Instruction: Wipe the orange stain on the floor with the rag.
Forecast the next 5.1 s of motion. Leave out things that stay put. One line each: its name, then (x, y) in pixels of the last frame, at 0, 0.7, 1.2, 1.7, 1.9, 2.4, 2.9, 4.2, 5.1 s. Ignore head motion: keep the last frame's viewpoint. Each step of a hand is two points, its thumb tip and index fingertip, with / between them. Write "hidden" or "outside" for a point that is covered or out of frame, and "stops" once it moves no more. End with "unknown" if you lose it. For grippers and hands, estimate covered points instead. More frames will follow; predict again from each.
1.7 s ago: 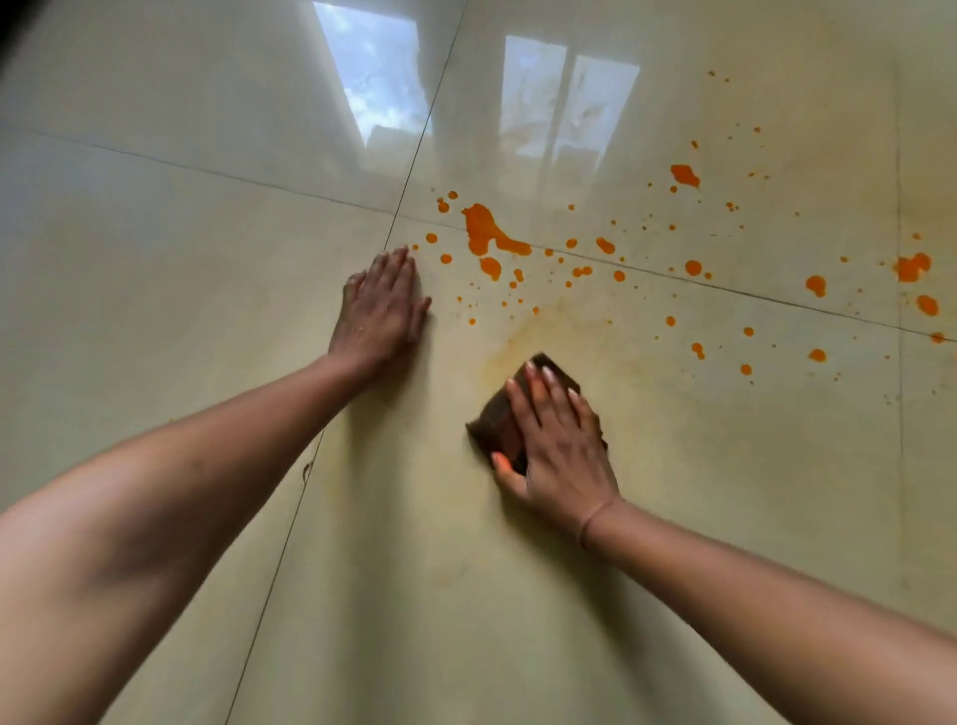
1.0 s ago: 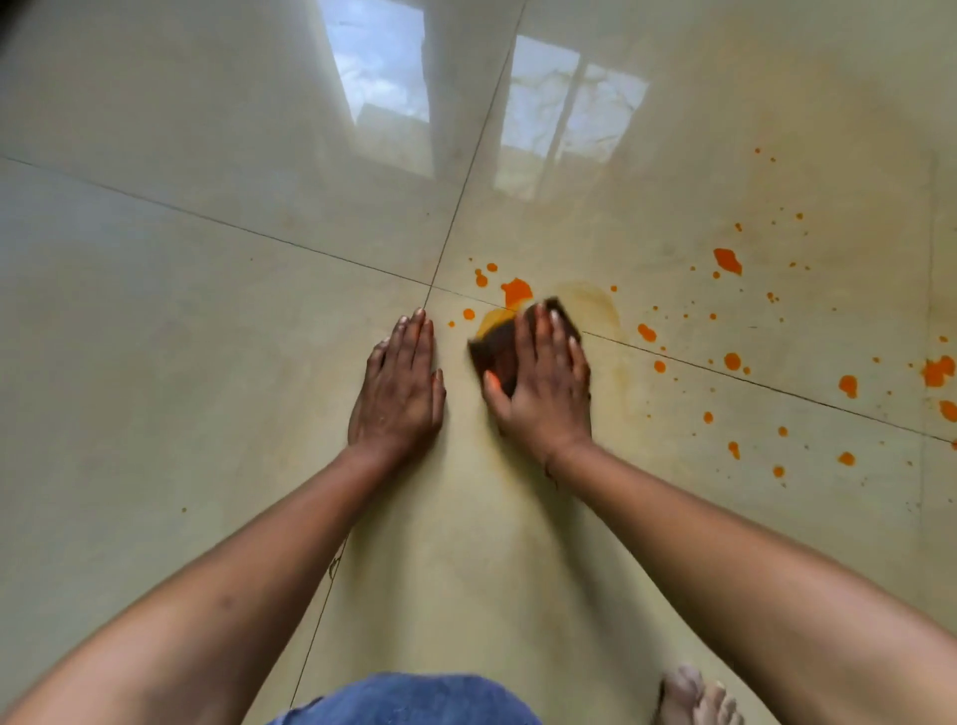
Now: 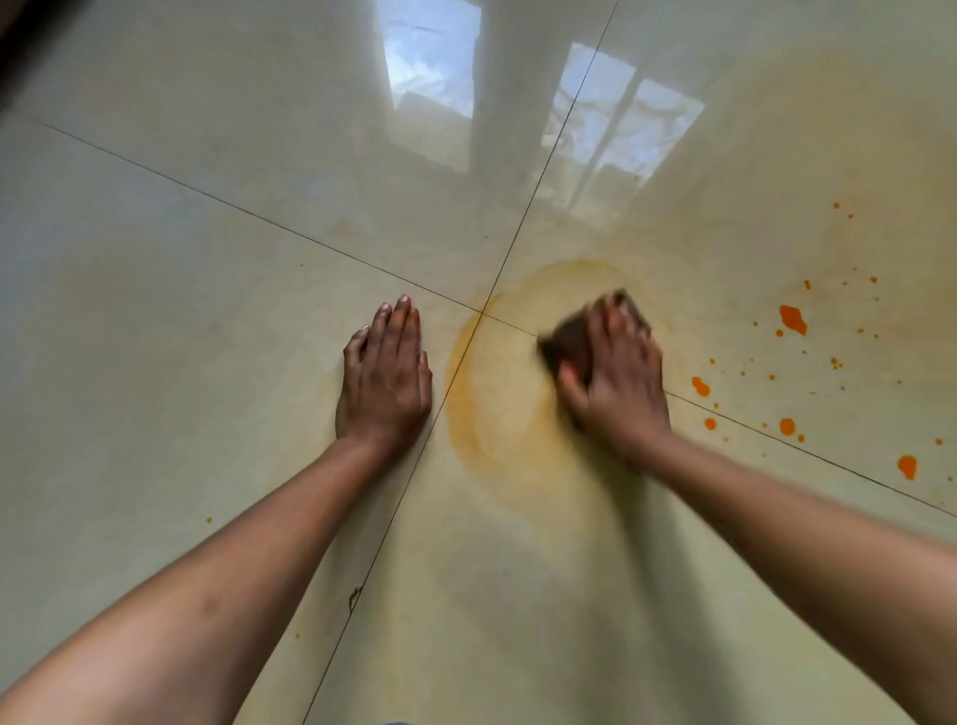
dark brown rag: (592, 344) (521, 423) (477, 329) (476, 316) (471, 416) (493, 278) (486, 472) (584, 300) (624, 451)
left hand: (416, 358)/(406, 309) (411, 363)/(408, 312) (413, 362)/(409, 309) (411, 364)/(407, 311) (411, 364)/(407, 309) (409, 364)/(405, 310) (409, 362)/(406, 306) (414, 357)/(406, 309) (496, 343)/(476, 291)
right hand: (559, 363)/(590, 302) (506, 465)/(507, 390) (461, 369)/(452, 303) (462, 363)/(459, 294) (480, 448)/(440, 391) (472, 314)/(475, 251) (484, 524)/(444, 460) (551, 318)/(572, 263) (610, 496)/(608, 420)

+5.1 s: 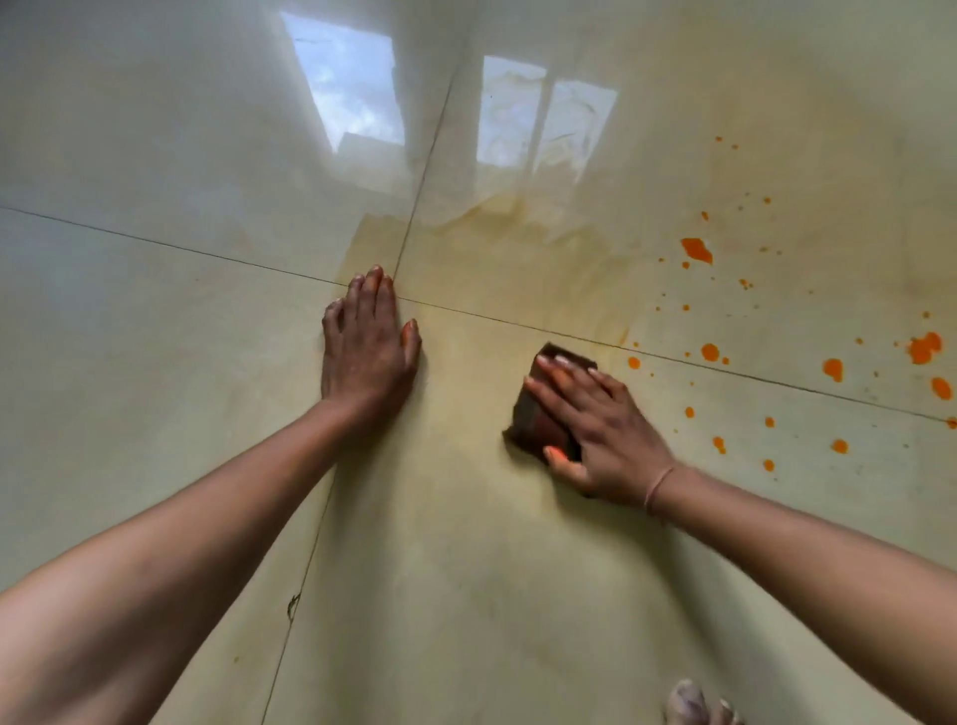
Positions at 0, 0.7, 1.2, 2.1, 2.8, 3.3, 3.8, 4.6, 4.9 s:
dark brown rag: (553, 405) (668, 448) (723, 336) (595, 274) (532, 248) (543, 264) (633, 273) (658, 278) (724, 253)
left hand: (408, 322)/(380, 275) (591, 336)/(569, 283) (587, 337)/(568, 284) (573, 321)/(548, 262) (422, 290)/(386, 240) (416, 289)/(382, 239) (508, 296)/(458, 245) (586, 334)/(537, 260) (600, 328)/(561, 233)
right hand: (547, 452)/(533, 378) (658, 495)/(650, 418) (690, 351)/(714, 302) (571, 310)/(576, 246) (516, 282)/(511, 221) (530, 295)/(519, 233) (609, 305)/(618, 243) (636, 309)/(648, 248) (689, 272)/(723, 219)

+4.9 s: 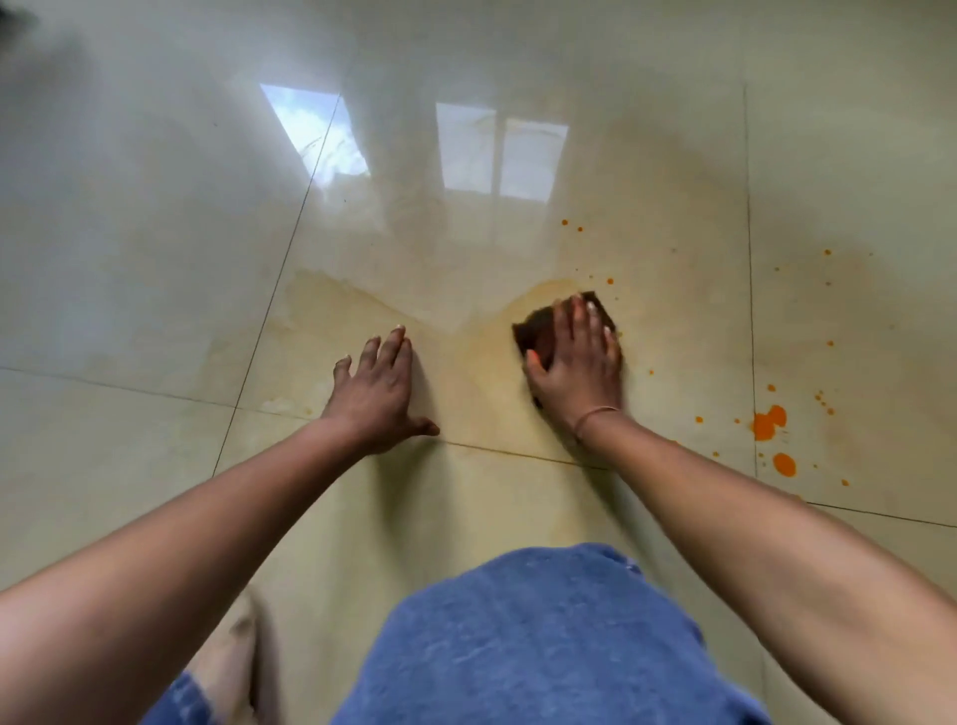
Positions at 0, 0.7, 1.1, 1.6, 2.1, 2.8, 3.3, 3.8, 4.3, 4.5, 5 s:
dark brown rag: (564, 338) (598, 347) (627, 295) (525, 227) (535, 356) (634, 449) (643, 442) (589, 528) (646, 305) (495, 286) (533, 231)
left hand: (438, 423)/(401, 332) (455, 400)/(431, 279) (458, 358)/(447, 238) (454, 356)/(450, 237) (456, 357)/(449, 235) (527, 441)/(562, 324) (546, 461)/(570, 333) (547, 455)/(565, 331) (461, 293)/(422, 234) (438, 289)/(418, 236) (434, 287)/(421, 238)
right hand: (531, 359)/(563, 305) (567, 363)/(596, 315) (596, 298)/(633, 263) (502, 244)/(530, 201) (519, 394)/(524, 329) (606, 477)/(630, 412) (603, 457)/(647, 412) (555, 564)/(584, 496) (613, 303)/(657, 271) (470, 315)/(492, 264) (515, 249)/(535, 204)

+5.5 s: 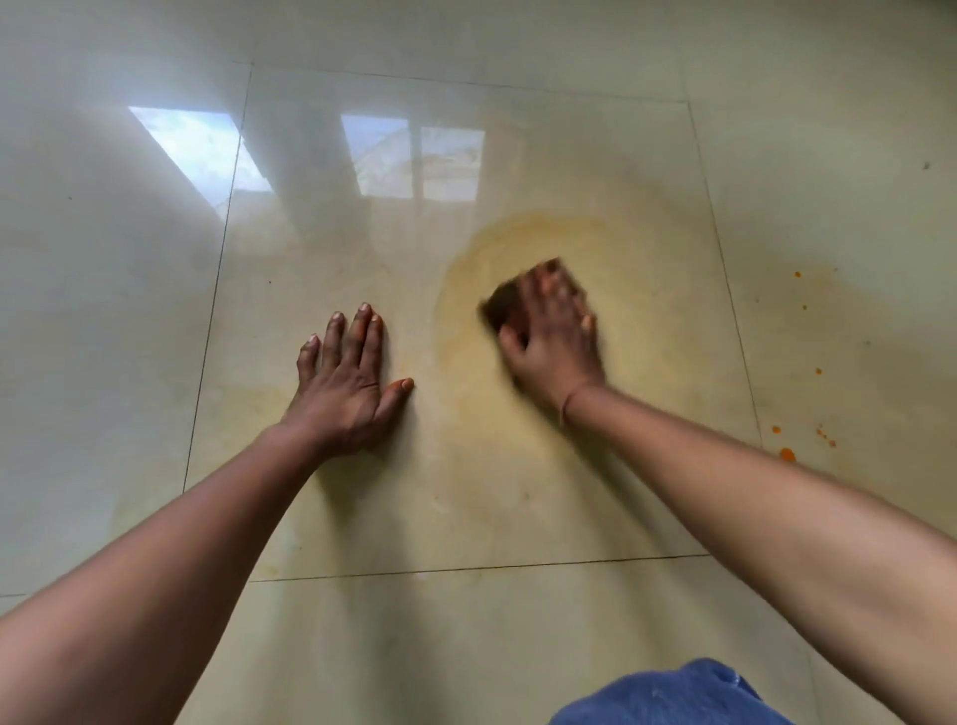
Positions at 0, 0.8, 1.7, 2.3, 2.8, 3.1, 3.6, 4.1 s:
dark brown rag: (531, 306) (512, 284) (613, 326) (720, 425) (763, 487) (802, 575) (833, 525) (829, 650)
left hand: (405, 376)/(371, 315) (421, 326)/(391, 277) (432, 327)/(389, 280) (657, 527)/(634, 414) (645, 555)/(635, 418) (647, 556)/(692, 439) (638, 557)/(682, 442) (636, 547)/(704, 462)
right hand: (505, 331)/(528, 276) (492, 311)/(502, 255) (588, 330)/(620, 288) (690, 432)/(720, 381) (730, 501)/(759, 443) (767, 590)/(799, 531) (795, 525)/(845, 494) (792, 668)/(828, 603)

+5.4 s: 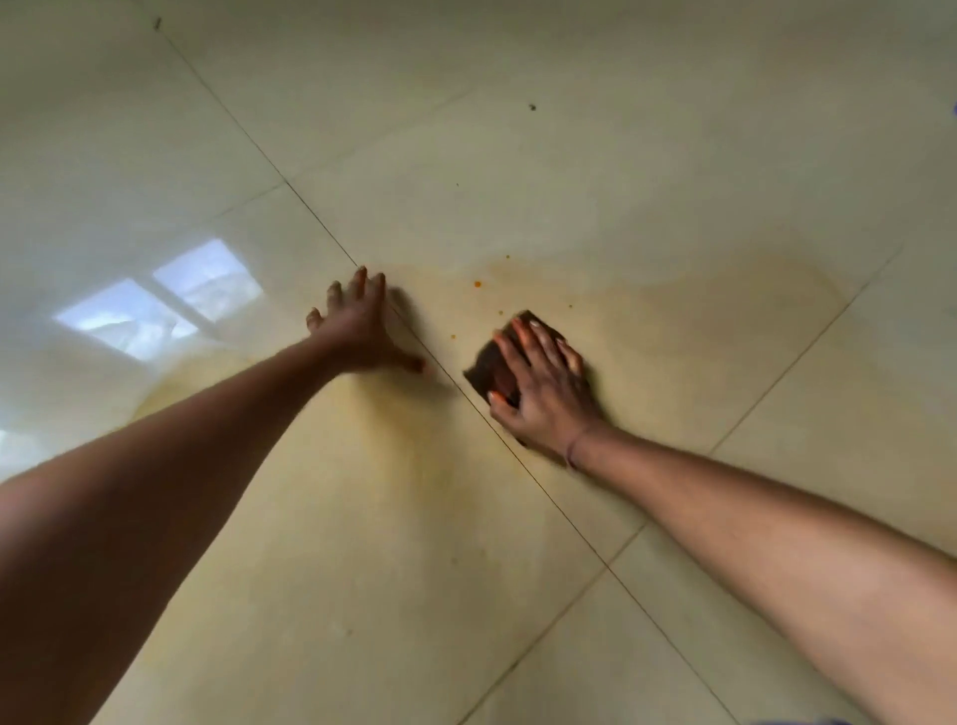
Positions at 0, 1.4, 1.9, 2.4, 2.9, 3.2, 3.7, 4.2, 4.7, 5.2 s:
dark brown rag: (516, 363) (543, 254) (567, 371) (767, 460) (791, 564) (874, 559) outside outside outside outside
left hand: (428, 371)/(377, 270) (431, 247)/(382, 221) (441, 251)/(385, 213) (693, 394)/(687, 335) (693, 397)/(678, 340) (827, 489)/(821, 426) (823, 494)/(816, 430) (918, 665)/(915, 582) outside outside
right hand: (492, 394)/(502, 330) (509, 264)/(538, 227) (541, 392)/(565, 337) (732, 456)/(774, 427) (750, 557)/(809, 533) (838, 549)/(896, 536) outside/(913, 724) outside outside outside

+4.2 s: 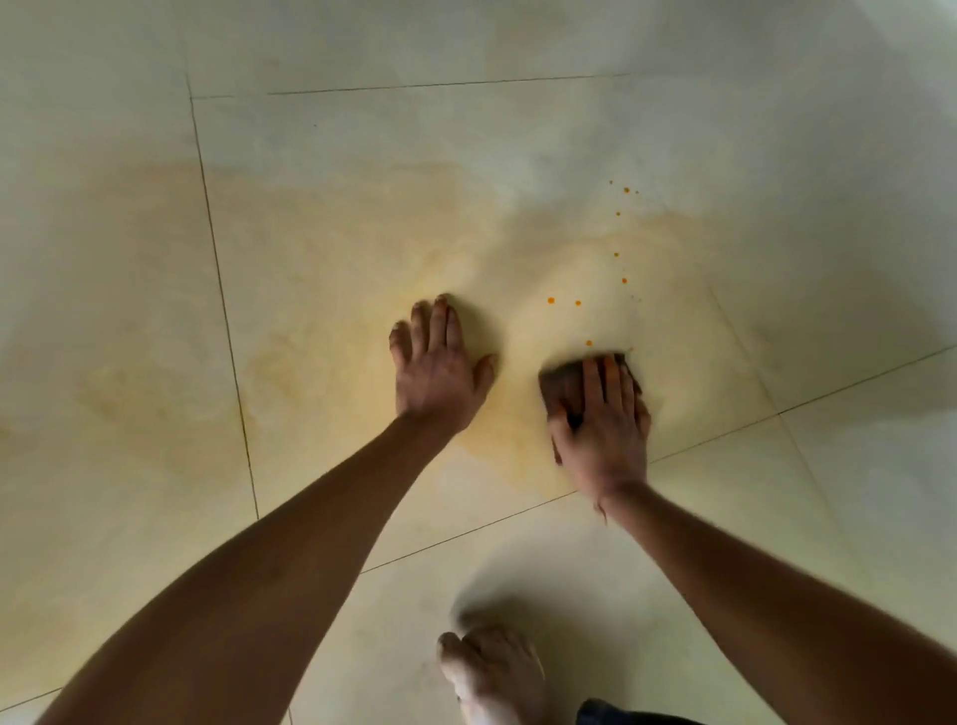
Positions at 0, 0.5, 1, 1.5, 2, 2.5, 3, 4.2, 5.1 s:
dark brown rag: (589, 399) (560, 354) (575, 290) (543, 393) (612, 368) (622, 255) (631, 245) (490, 305) (467, 348)
left hand: (488, 354)/(444, 308) (508, 316)/(464, 269) (494, 290)/(452, 253) (486, 280)/(454, 249) (533, 284)/(498, 240) (568, 249)/(526, 208) (565, 248)/(527, 209) (292, 323)/(252, 286) (310, 381)/(292, 334)
right hand: (559, 407)/(592, 361) (531, 366)/(557, 319) (545, 303)/(572, 264) (529, 434)/(526, 371) (591, 394)/(596, 343) (593, 261)/(620, 231) (612, 260)/(632, 224) (481, 328)/(471, 277) (444, 370)/(454, 317)

